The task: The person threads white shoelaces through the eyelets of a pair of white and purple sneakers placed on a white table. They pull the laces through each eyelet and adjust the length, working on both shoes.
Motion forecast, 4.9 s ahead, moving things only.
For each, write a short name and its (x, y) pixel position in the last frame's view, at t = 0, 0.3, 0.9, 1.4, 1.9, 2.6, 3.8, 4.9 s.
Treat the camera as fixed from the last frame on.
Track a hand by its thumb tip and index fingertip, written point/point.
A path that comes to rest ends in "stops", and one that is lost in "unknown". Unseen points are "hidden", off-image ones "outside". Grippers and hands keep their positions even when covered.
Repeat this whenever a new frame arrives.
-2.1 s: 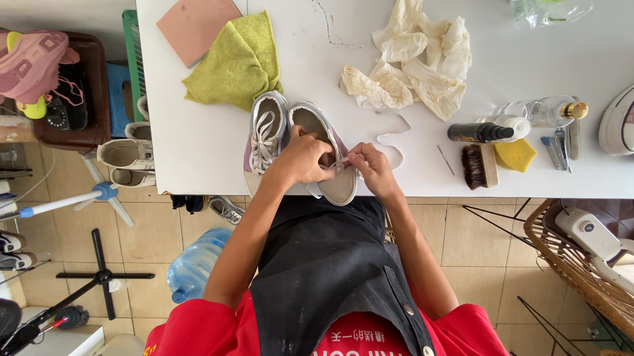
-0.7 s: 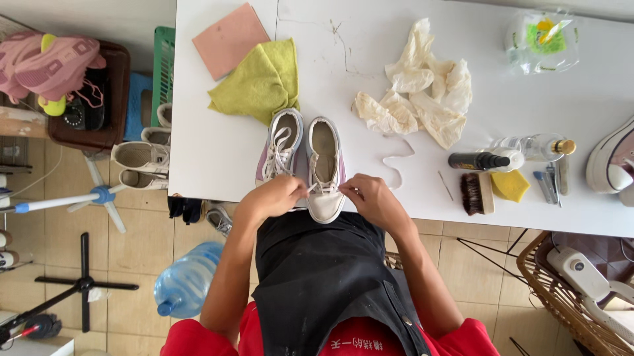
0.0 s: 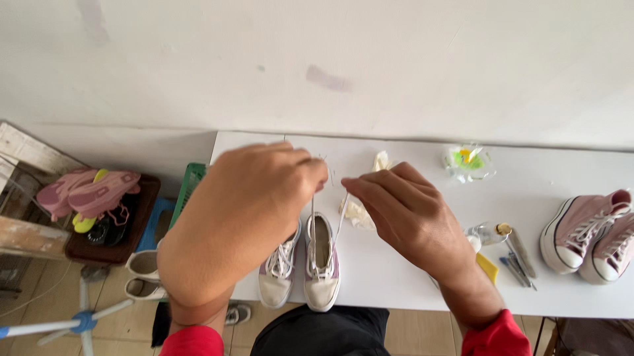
white flat shoelace: (327, 232) (332, 215) (343, 224) (349, 229) (353, 228) (311, 274) (317, 272) (317, 269)
left hand: (284, 184)/(294, 203) (336, 148)/(330, 136) (355, 149)/(344, 135) (373, 141)/(360, 136) (376, 145)/(360, 142) (304, 304)/(300, 278) (314, 278)/(313, 289) (314, 271)/(310, 266)
right hand: (354, 192)/(347, 182) (357, 150)/(359, 148) (391, 132)/(414, 108) (401, 144)/(424, 129) (402, 142)/(430, 133) (327, 279)/(328, 274) (317, 280)/(317, 278) (316, 265)/(316, 265)

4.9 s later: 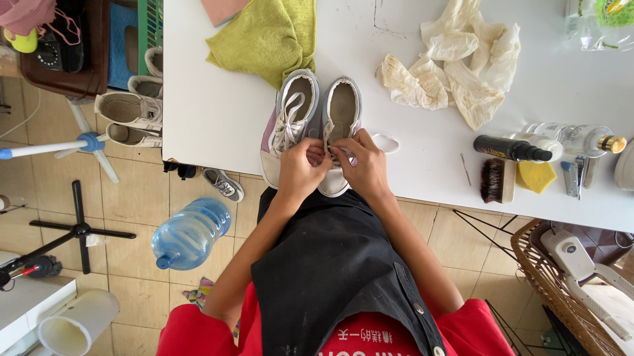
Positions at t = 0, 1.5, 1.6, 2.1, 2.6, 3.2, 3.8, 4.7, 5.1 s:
left hand: (329, 156)/(325, 148) (325, 149)/(327, 148) (325, 148)/(327, 146) (294, 205)/(291, 204) (317, 186)/(313, 188) (326, 157)/(324, 153) (327, 161)/(320, 146) (326, 161)/(322, 135) (323, 166)/(329, 128)
right hand: (333, 148)/(333, 148) (332, 148)/(331, 147) (331, 147)/(330, 147) (345, 156)/(341, 146) (355, 164)/(350, 149) (346, 162)/(344, 158) (355, 170)/(356, 151) (350, 153)/(344, 146) (327, 169)/(327, 158)

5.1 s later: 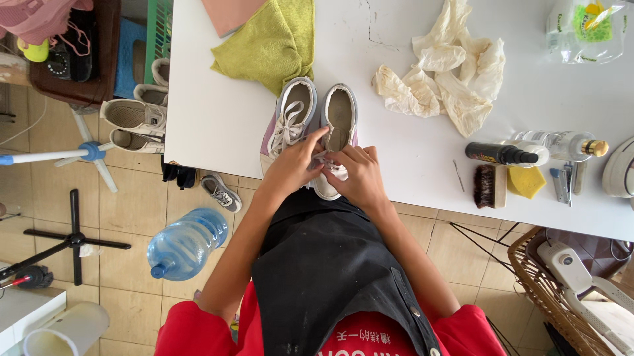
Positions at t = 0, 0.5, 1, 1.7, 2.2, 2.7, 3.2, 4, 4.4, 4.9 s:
white flat shoelace: (330, 164) (323, 162) (367, 183) (343, 159) (342, 157) (345, 159) (343, 163) stops
left hand: (321, 167)/(327, 129) (316, 162)/(323, 140) (354, 189)/(353, 187) (316, 161)/(316, 161) (343, 165)/(351, 153) (340, 159)/(344, 159) (343, 160)/(338, 168) (339, 171)/(336, 166) (336, 161)/(333, 165) (337, 149)/(335, 150)
right hand: (325, 169)/(325, 158) (329, 163)/(325, 160) (392, 170)/(394, 172) (376, 155)/(376, 155) (345, 157)/(346, 153) (352, 156)/(353, 152) (346, 163)/(346, 160) (346, 167)/(345, 165) (347, 165)/(345, 164) (348, 145)/(369, 114)

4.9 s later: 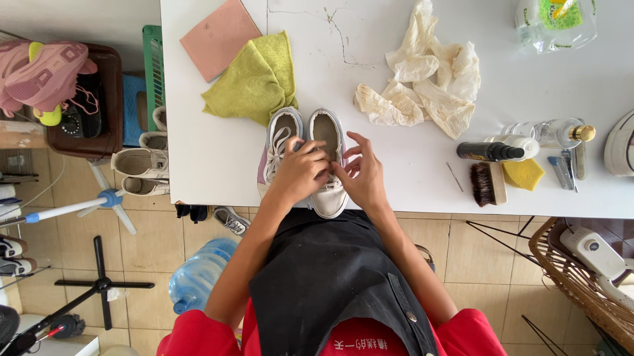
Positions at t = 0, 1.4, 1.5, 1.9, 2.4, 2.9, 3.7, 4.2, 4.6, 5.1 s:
white flat shoelace: (333, 181) (333, 179) (333, 179) (333, 179) (347, 173) (335, 173) (335, 177) (331, 177) (329, 179) (337, 205)
left hand: (328, 169)/(325, 171) (334, 167)/(332, 170) (334, 170)/(332, 170) (334, 169)/(330, 171) (331, 182)/(327, 176) (314, 183)/(308, 182) (321, 184)/(320, 181) (314, 188)/(311, 173) (304, 185)/(306, 189) (258, 204)/(283, 230)
right hand: (335, 165)/(350, 133) (342, 174)/(345, 172) (339, 175)/(342, 173) (337, 174)/(340, 173) (409, 176)/(409, 176) (381, 165)/(382, 170) (370, 169)/(373, 161) (351, 172)/(355, 167) (350, 177)/(354, 180) (379, 176)/(365, 168)

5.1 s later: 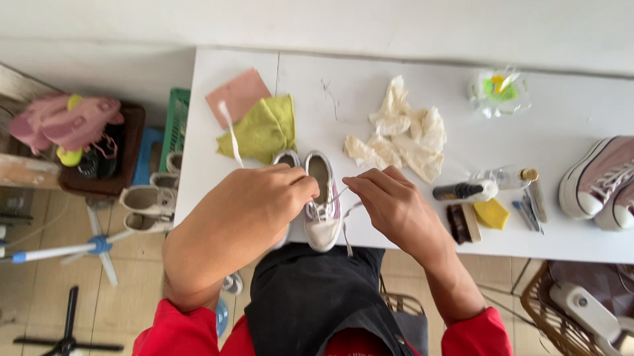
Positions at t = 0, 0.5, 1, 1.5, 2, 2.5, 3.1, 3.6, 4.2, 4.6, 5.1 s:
white flat shoelace: (326, 204) (337, 201) (335, 195) (345, 198) (344, 197) (332, 217) (322, 221) (322, 218) (321, 216) (321, 216) (324, 235)
left hand: (267, 196)/(285, 214) (353, 106)/(354, 97) (342, 65)/(338, 58) (360, 90)/(355, 87) (363, 65)/(354, 65) (294, 240)/(290, 236) (326, 233)/(319, 198) (313, 216)/(304, 195) (315, 217)/(308, 202) (313, 218)/(311, 213) (340, 244)/(330, 238)
right hand: (359, 189)/(347, 179) (392, 106)/(375, 109) (395, 77)/(413, 57) (423, 66)/(424, 65) (423, 76)/(422, 71) (379, 183)/(382, 179) (325, 218)/(328, 218) (334, 212)/(338, 207) (330, 219)/(330, 208) (323, 214)/(330, 207) (328, 242)/(326, 238)

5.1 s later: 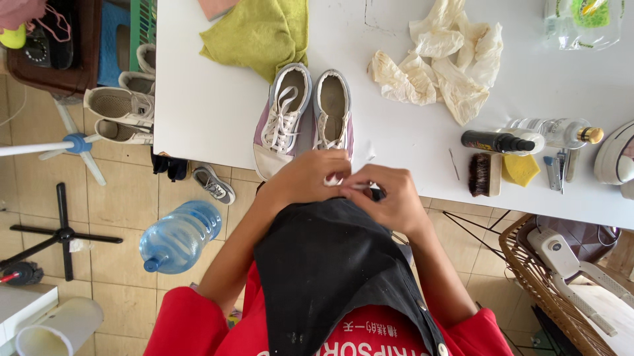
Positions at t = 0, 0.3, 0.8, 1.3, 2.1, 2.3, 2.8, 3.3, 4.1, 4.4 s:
white flat shoelace: (339, 180) (325, 166) (332, 177) (359, 152) (337, 155) (333, 145) (322, 163) (328, 157) (332, 151) (326, 151)
left hand: (357, 192)/(344, 182) (293, 167)/(270, 171) (324, 179)/(323, 181) (358, 187)/(355, 154) (344, 163)/(342, 163) (300, 143)/(301, 146) (325, 162)/(324, 158) (324, 159)/(323, 156) (328, 148)/(326, 146) (322, 139)/(323, 141)
right hand: (343, 190)/(342, 186) (371, 185)/(372, 178) (349, 194)/(349, 187) (452, 124)/(445, 128) (346, 169)/(342, 160) (391, 145)/(386, 141) (312, 171)/(312, 149) (323, 172)/(326, 162) (325, 161)/(328, 142) (326, 147)/(327, 141)

